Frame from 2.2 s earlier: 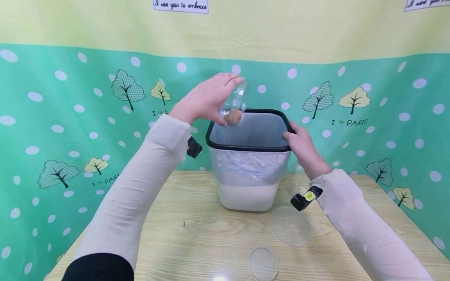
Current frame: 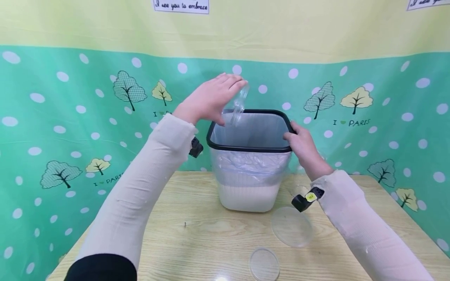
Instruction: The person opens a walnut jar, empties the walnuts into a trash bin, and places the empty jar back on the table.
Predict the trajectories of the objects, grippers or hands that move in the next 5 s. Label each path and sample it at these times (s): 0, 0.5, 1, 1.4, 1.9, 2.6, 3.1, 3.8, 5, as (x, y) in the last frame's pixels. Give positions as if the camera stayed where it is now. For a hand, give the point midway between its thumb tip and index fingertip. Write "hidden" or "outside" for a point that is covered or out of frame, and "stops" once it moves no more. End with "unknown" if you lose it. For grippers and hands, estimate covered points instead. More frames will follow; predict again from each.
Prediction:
clear round plastic jar: (236, 105) (235, 100) (212, 92) (182, 104) (177, 130) (178, 170) (181, 183) (184, 203) (193, 212)
left hand: (233, 103) (234, 102) (206, 92) (173, 99) (166, 126) (167, 170) (170, 185) (172, 202) (183, 214)

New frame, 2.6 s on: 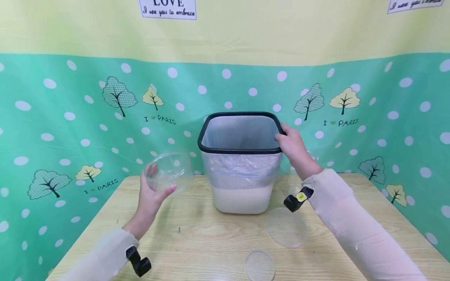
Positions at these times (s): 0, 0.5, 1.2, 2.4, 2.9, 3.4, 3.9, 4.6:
clear round plastic jar: (170, 174) (174, 188) (177, 208) (186, 218) (189, 220) (191, 222) stops
left hand: (159, 175) (162, 190) (164, 208) (176, 220) (178, 222) (180, 226) (181, 226) (178, 224)

